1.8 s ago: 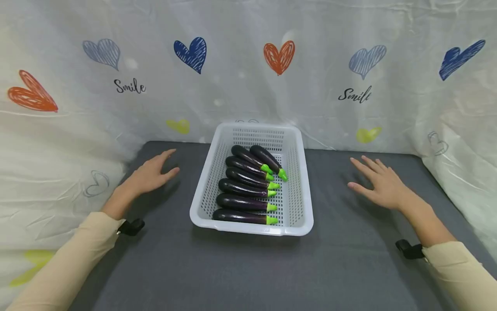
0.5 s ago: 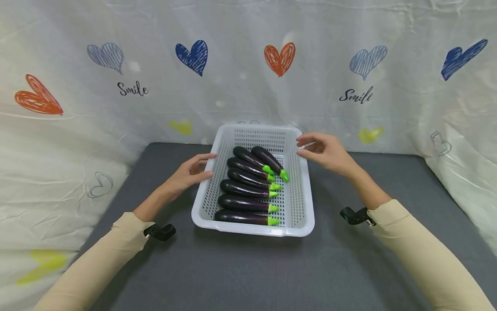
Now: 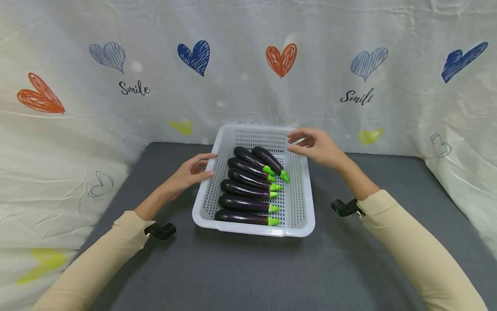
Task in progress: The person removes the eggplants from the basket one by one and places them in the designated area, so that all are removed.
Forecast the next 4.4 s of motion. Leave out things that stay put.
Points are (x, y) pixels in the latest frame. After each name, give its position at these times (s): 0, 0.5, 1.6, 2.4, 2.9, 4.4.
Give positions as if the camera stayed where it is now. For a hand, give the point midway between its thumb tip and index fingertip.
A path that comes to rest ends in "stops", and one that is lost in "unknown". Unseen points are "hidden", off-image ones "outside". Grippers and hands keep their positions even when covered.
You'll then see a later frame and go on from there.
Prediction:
purple eggplant with green stem: (270, 162) (270, 162) (270, 162) (270, 162) (268, 161) (281, 132)
right hand: (286, 143) (277, 136) (266, 134) (257, 141) (257, 152) (270, 115)

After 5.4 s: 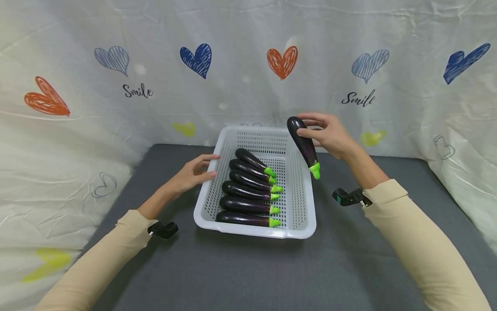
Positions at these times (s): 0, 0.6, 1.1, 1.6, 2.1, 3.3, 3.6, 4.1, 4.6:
purple eggplant with green stem: (304, 145) (318, 151) (332, 156) (333, 162) (336, 168) (321, 169) (320, 170) stops
right hand: (296, 125) (312, 128) (330, 133) (334, 143) (337, 152) (322, 156) (320, 157) (318, 158) (322, 156)

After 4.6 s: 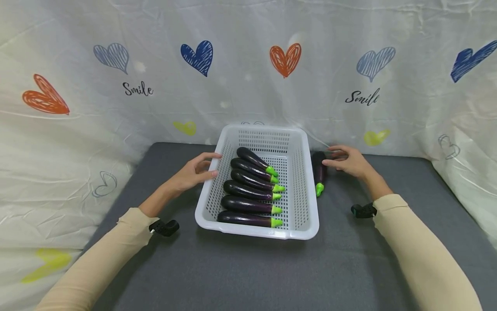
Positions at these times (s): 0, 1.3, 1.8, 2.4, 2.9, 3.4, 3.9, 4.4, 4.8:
right hand: (325, 156) (323, 147) (311, 146) (290, 139) (277, 133) (274, 130) (259, 129) (251, 133) (246, 140)

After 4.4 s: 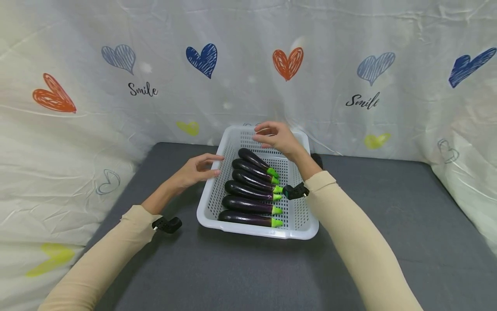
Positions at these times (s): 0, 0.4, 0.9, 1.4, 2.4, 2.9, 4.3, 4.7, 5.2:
purple eggplant with green stem: (257, 161) (257, 161) (257, 161) (256, 161) (256, 151) (250, 142) (265, 131) (273, 132) (282, 134)
right hand: (253, 135) (248, 141) (248, 150) (246, 154) (246, 143) (242, 132) (258, 119) (266, 120) (277, 122)

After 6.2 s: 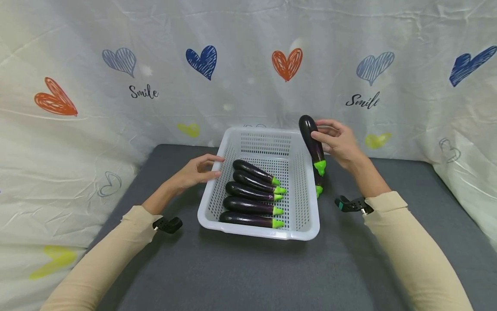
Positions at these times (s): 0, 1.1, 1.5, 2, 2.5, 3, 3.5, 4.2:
purple eggplant with green stem: (312, 143) (333, 159) (336, 165) (338, 173) (339, 177) stops
right hand: (312, 130) (336, 141) (339, 147) (341, 155) (342, 161) (339, 158) (336, 161) (335, 162)

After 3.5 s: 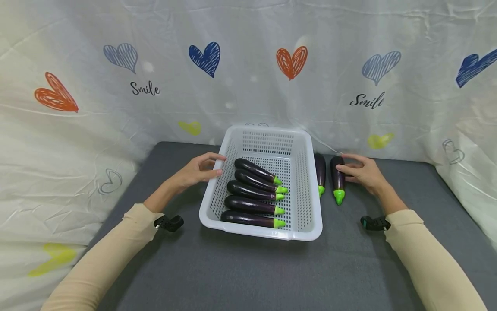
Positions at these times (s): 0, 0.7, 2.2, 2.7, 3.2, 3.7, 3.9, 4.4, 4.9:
right hand: (339, 161) (338, 162) (324, 137) (302, 129) (284, 129) (272, 129) (268, 128) (257, 131) (255, 140)

